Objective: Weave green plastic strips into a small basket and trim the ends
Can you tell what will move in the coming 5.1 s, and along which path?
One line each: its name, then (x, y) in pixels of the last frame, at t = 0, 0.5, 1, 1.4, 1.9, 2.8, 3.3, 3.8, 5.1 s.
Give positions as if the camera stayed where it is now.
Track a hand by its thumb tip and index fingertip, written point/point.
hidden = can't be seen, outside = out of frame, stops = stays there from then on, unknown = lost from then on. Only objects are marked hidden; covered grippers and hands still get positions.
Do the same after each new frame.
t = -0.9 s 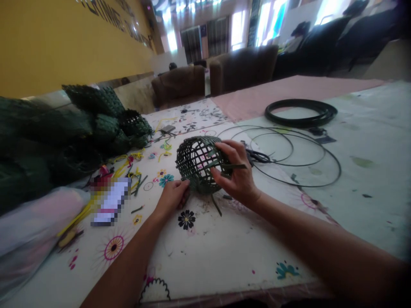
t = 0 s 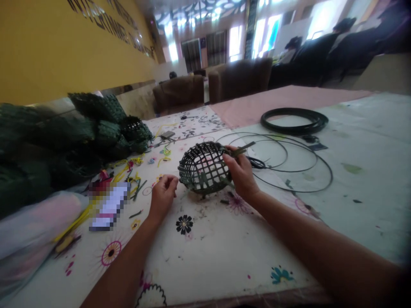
small green woven basket: (205, 169) (202, 178) (195, 174) (188, 166) (197, 166) (191, 173) stops
left hand: (177, 178)/(179, 182) (191, 194)/(190, 191) (187, 189)/(189, 187) (176, 181)/(175, 180) (185, 188)/(184, 181) (183, 199)/(190, 196) (189, 194)/(185, 199) stops
right hand: (227, 156)/(225, 149) (224, 153)/(215, 161) (220, 156)/(212, 161) (208, 165)/(208, 156) (204, 173)/(216, 147) (203, 176)/(205, 152) (201, 178)/(202, 153) stops

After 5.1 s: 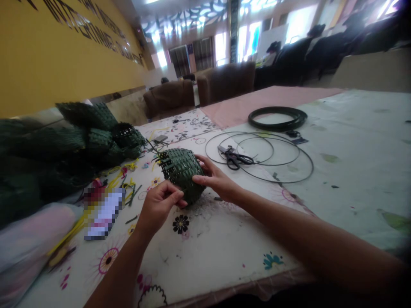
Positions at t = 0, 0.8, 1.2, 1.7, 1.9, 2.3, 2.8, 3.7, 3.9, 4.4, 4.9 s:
small green woven basket: (182, 174) (181, 174) (181, 174) (180, 173) (180, 173) (180, 174) (179, 174) (171, 173) stops
left hand: (184, 191)/(178, 197) (183, 193)/(180, 198) (182, 191)/(177, 197) (182, 191)/(177, 199) (182, 191)/(176, 199) (184, 191)/(177, 199) (187, 191)/(179, 198) (193, 190)/(184, 193) (191, 192)/(185, 193) (191, 188)/(186, 183) (189, 188)/(186, 191)
right hand: (192, 178)/(192, 156) (192, 179)/(192, 156) (189, 191)/(189, 156) (189, 190)/(188, 157) (190, 191)/(188, 158) (191, 191)/(188, 159) (191, 191)/(188, 159) (197, 183)/(194, 189) (197, 183)/(195, 189) (198, 185)/(197, 188) (196, 186)/(195, 189)

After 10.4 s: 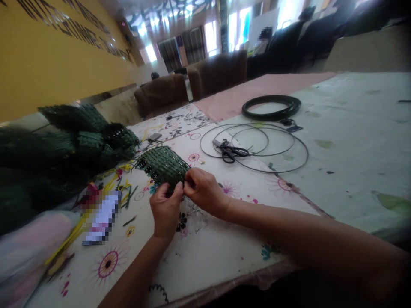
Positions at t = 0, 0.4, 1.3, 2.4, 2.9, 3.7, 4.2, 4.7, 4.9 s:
small green woven basket: (163, 168) (162, 168) (164, 169) (163, 170) (162, 171) (164, 170) (160, 174) (168, 177) (169, 177)
left hand: (181, 183)/(180, 192) (183, 183)/(180, 196) (181, 187)/(181, 197) (181, 187)/(181, 189) (179, 186)/(180, 193) (177, 186)/(174, 196) (175, 188)/(174, 177) (164, 187)/(164, 180) (172, 192)/(170, 187)
right hand: (189, 183)/(188, 185) (189, 181)/(189, 185) (191, 181)/(190, 183) (192, 179)/(192, 183) (190, 179)/(189, 183) (189, 177)/(191, 180) (187, 190)/(185, 189) (192, 175)/(195, 180) (192, 175)/(195, 179)

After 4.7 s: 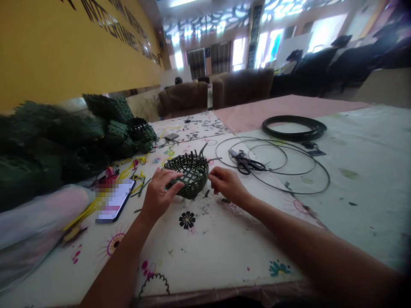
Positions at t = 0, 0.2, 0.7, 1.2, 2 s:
small green woven basket: (187, 175) (187, 175) (186, 175) (189, 177) (197, 192)
left hand: (182, 182)/(183, 176) (188, 188)/(186, 184) (188, 189)/(186, 189) (161, 172)/(172, 165) (163, 173)/(174, 165)
right hand: (209, 177)/(211, 182) (209, 177)/(211, 182) (204, 175)/(209, 169) (208, 167)/(208, 160) (227, 155)/(207, 158)

